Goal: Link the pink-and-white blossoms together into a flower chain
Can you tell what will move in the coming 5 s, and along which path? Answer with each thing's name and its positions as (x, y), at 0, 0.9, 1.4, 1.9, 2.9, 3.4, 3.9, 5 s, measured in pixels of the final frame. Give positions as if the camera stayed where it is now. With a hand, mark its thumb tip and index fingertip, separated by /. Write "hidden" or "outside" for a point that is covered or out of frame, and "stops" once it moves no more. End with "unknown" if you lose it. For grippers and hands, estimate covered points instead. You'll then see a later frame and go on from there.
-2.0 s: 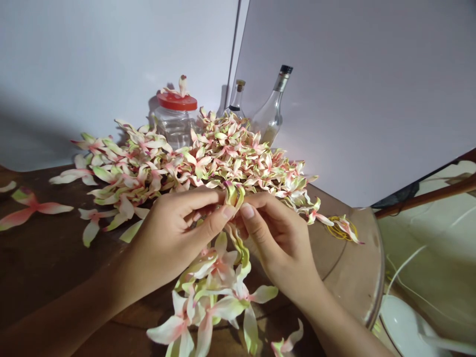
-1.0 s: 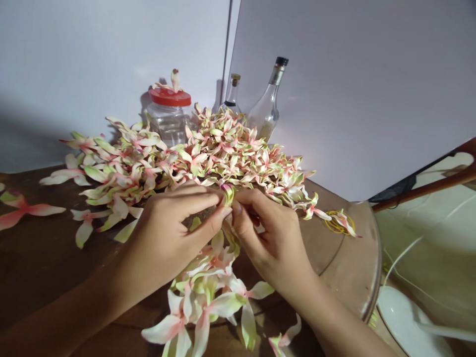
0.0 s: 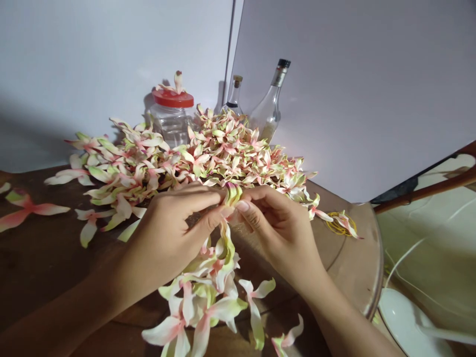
stack of pink-and-white fabric blossoms: (229, 206) (228, 203) (228, 208) (185, 176) (186, 172) (181, 170) (209, 191) (232, 212)
left hand: (224, 204)/(210, 231) (223, 208)/(206, 233) (215, 206)/(215, 225) (177, 162)/(184, 180) (185, 153)/(193, 162) (175, 150)/(185, 160) (226, 203)/(218, 204) (245, 229)/(241, 234)
right hand: (236, 206)/(236, 212) (234, 209)/(235, 213) (233, 216)/(238, 232) (290, 229)/(292, 261) (231, 238)/(233, 242) (198, 251)/(213, 272) (225, 226)/(227, 222) (233, 217)/(233, 222)

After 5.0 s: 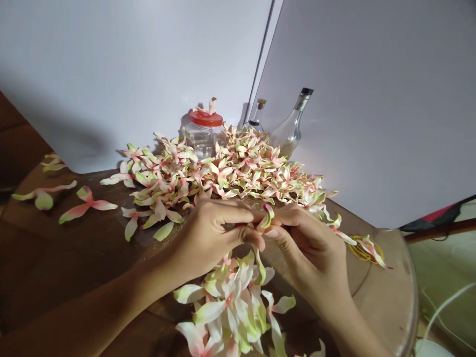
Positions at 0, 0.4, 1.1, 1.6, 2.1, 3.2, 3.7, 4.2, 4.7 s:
stack of pink-and-white fabric blossoms: (263, 224) (264, 224) (260, 217) (216, 184) (265, 222) (233, 189) (263, 224) (262, 225) (232, 195)
pink-and-white fabric blossom: hidden hidden hidden (316, 272) (288, 330) stops
left hand: (276, 241)/(271, 245) (277, 237)/(265, 251) (255, 219)/(247, 240) (222, 169)/(220, 180) (269, 232)/(273, 232) (245, 194)/(239, 193) (266, 232)/(260, 230) (265, 231)/(257, 230) (246, 196)/(234, 205)
right hand: (263, 229)/(264, 233) (265, 227)/(266, 232) (264, 228)/(262, 228) (338, 260)/(323, 268) (262, 232)/(264, 235) (302, 233)/(292, 252) (262, 229)/(263, 241) (264, 228)/(263, 226) (296, 230)/(299, 249)

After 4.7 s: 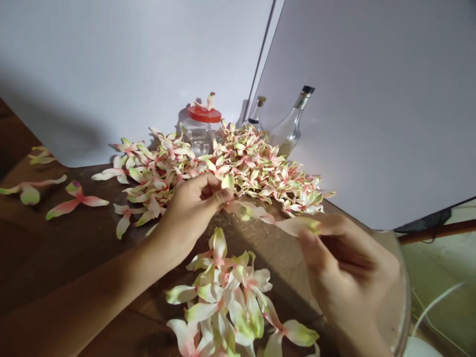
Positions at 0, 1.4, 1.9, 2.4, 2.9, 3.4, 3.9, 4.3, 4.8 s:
stack of pink-and-white fabric blossoms: (228, 193) (256, 222) (232, 197) (241, 204) (261, 226) (262, 225) (214, 185) (253, 213) (261, 226)
left hand: (242, 195)/(230, 204) (250, 230)/(255, 229) (237, 187)/(223, 198) (250, 211)/(238, 208) (265, 240)/(254, 235) (263, 235)/(251, 240) (213, 173)/(208, 187) (258, 227)/(248, 220) (270, 241)/(256, 235)
right hand: (294, 231)/(296, 251) (261, 232)/(258, 229) (313, 244)/(308, 255) (263, 232)/(264, 251) (256, 237)/(258, 248) (256, 237)/(268, 257) (360, 254)/(333, 278) (258, 236)/(262, 249) (257, 235)/(256, 240)

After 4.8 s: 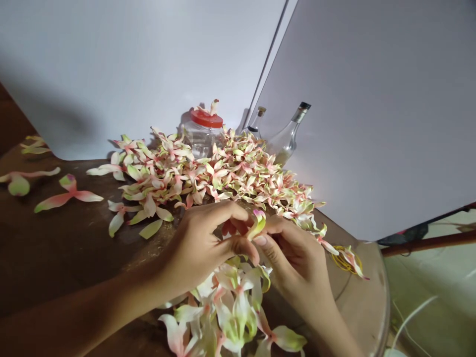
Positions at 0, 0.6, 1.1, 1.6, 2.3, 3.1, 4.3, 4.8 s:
stack of pink-and-white fabric blossoms: (256, 229) (258, 230) (218, 191) (256, 226) (221, 196) (258, 234) (256, 232) (253, 226)
left hand: (264, 244)/(251, 237) (251, 230)/(248, 241) (223, 179)/(221, 188) (264, 243)/(252, 240) (222, 178)/(215, 193) (261, 246)/(254, 239) (257, 243)/(255, 242) (246, 232)/(249, 238)
right hand: (252, 238)/(250, 243) (259, 241)/(260, 258) (295, 249)/(278, 270) (252, 236)/(251, 260) (344, 240)/(338, 250) (253, 240)/(255, 254) (254, 240)/(253, 253) (254, 243)/(250, 237)

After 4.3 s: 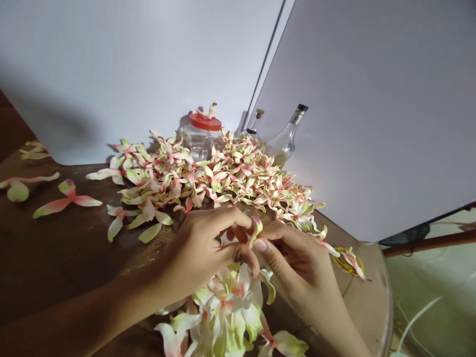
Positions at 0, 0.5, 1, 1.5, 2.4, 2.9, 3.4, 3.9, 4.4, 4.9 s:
stack of pink-and-white fabric blossoms: (254, 235) (252, 230) (259, 232) (258, 230) (256, 226) (219, 191) (257, 230) (258, 226) (227, 193) (261, 229)
left hand: (256, 247)/(253, 246) (245, 236)/(248, 242) (254, 237)/(266, 237) (250, 234)/(270, 229) (248, 229)/(263, 235) (214, 186)/(214, 197) (253, 236)/(260, 223) (250, 230)/(261, 229) (229, 190)/(229, 196) (256, 239)/(259, 233)
right hand: (253, 244)/(252, 257) (253, 247)/(249, 240) (260, 238)/(258, 244) (260, 235)/(258, 240) (258, 236)/(256, 238) (311, 246)/(274, 260) (256, 233)/(253, 246) (254, 237)/(255, 242) unknown

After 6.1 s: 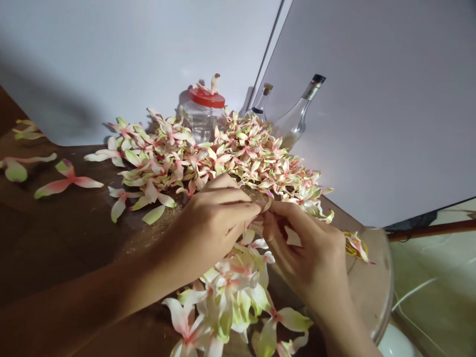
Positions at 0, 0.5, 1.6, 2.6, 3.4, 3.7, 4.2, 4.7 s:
stack of pink-and-white fabric blossoms: (265, 206) (230, 164) hidden hidden hidden hidden hidden hidden
small stack of pink-and-white blossoms: hidden hidden hidden (175, 131) (241, 200) (249, 210) (266, 220) (264, 209)
left hand: (256, 210)/(260, 227) (230, 159)/(231, 168) (210, 163)/(213, 168) (175, 131)/(181, 121) (257, 209)/(255, 192) (259, 214)/(245, 203) (266, 220)/(273, 212) (263, 207)/(269, 203)
right hand: (266, 219)/(262, 217) (372, 220)/(346, 241) (298, 186)/(296, 198) (289, 189)/(289, 194) (247, 223)/(247, 209) (258, 226)/(264, 207) (274, 215)/(276, 215) (261, 214)/(271, 213)

